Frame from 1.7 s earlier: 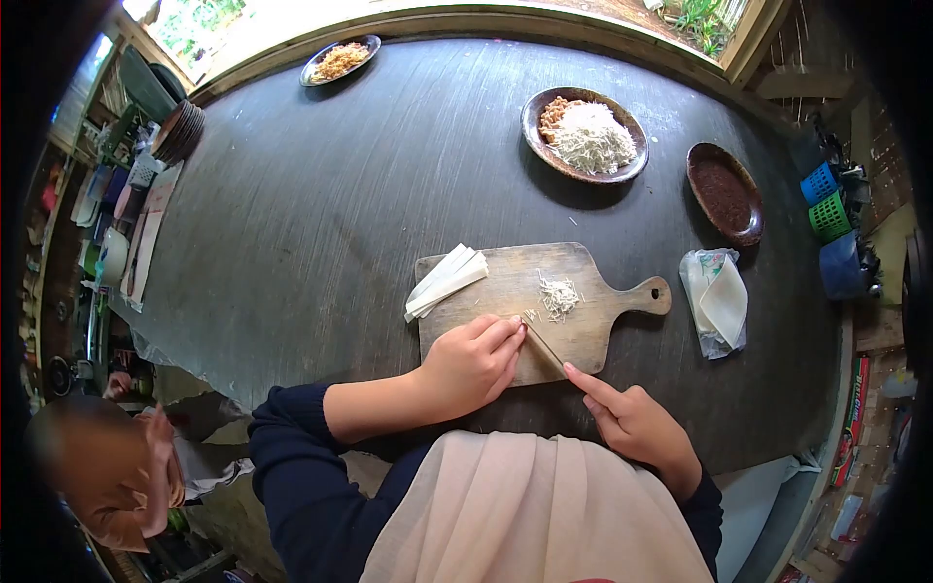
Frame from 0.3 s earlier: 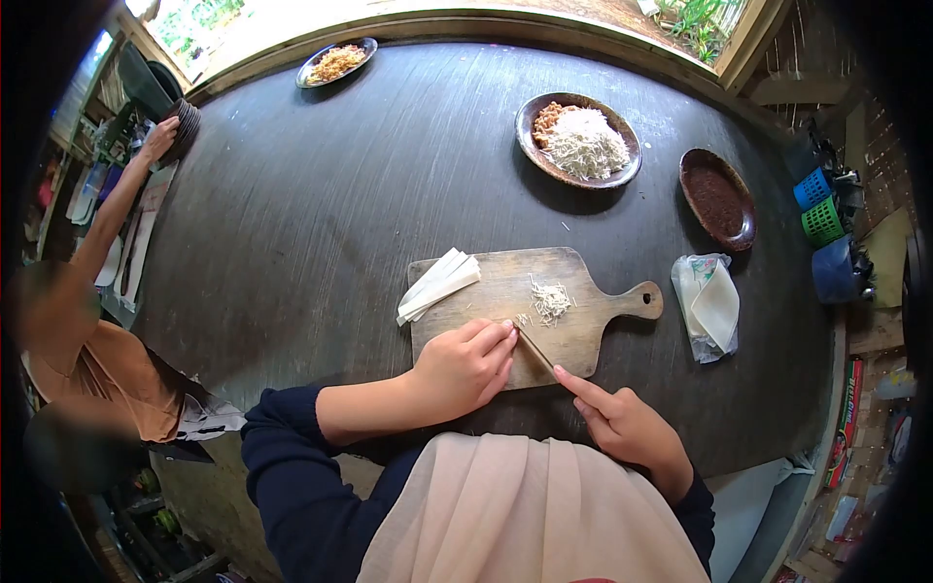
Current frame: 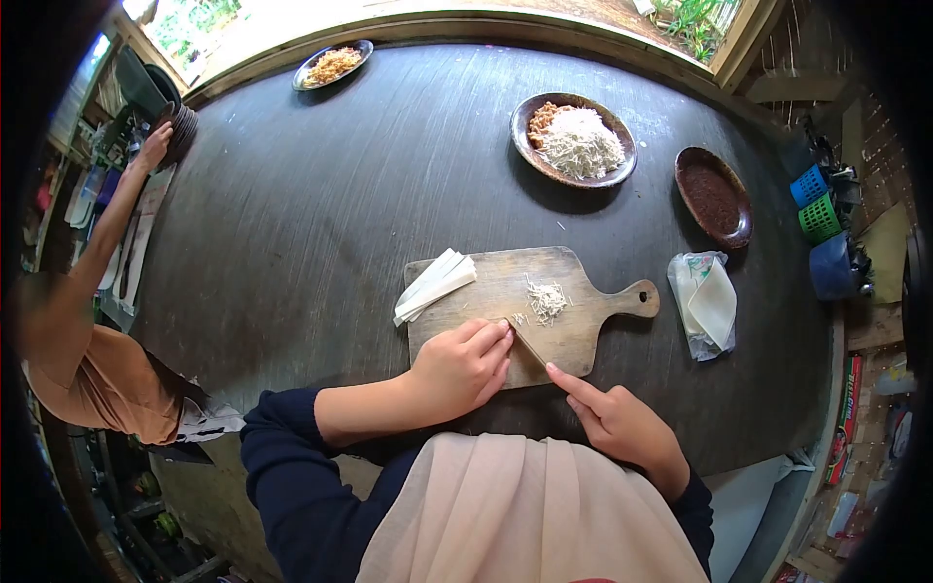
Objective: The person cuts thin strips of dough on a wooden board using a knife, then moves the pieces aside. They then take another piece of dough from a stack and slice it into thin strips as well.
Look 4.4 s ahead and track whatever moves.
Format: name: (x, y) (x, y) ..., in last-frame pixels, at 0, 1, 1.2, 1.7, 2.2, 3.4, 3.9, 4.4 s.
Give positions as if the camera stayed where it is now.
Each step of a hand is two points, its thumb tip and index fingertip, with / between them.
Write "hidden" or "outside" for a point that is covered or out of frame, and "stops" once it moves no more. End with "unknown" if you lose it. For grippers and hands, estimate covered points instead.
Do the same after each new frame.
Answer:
left hand: (503, 362)/(509, 334) (505, 363)/(509, 334) (505, 363)/(509, 332) (504, 364)/(508, 333) (505, 364)/(507, 334) (515, 374)/(508, 334) (513, 381)/(509, 330) (513, 383)/(506, 332)

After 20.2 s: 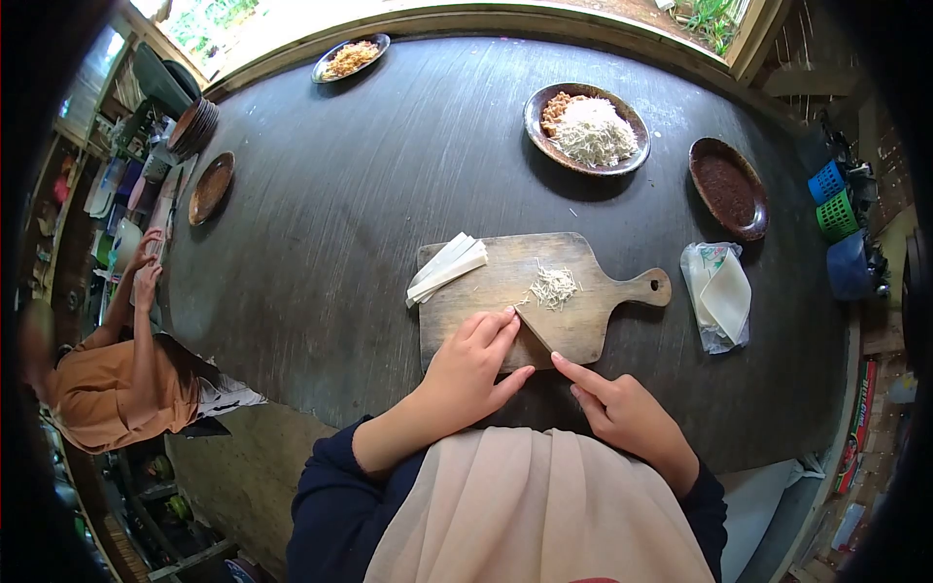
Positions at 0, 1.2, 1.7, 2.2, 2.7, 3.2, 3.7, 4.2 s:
small kitchen knife: (536, 334) (539, 336) (545, 340) (539, 336) (552, 323) (538, 339) stops
right hand: (574, 396)/(555, 355) (579, 394)/(559, 357) (590, 402)/(567, 364) (583, 397)/(563, 360) (585, 387)/(574, 343) (582, 404)/(560, 359) stops

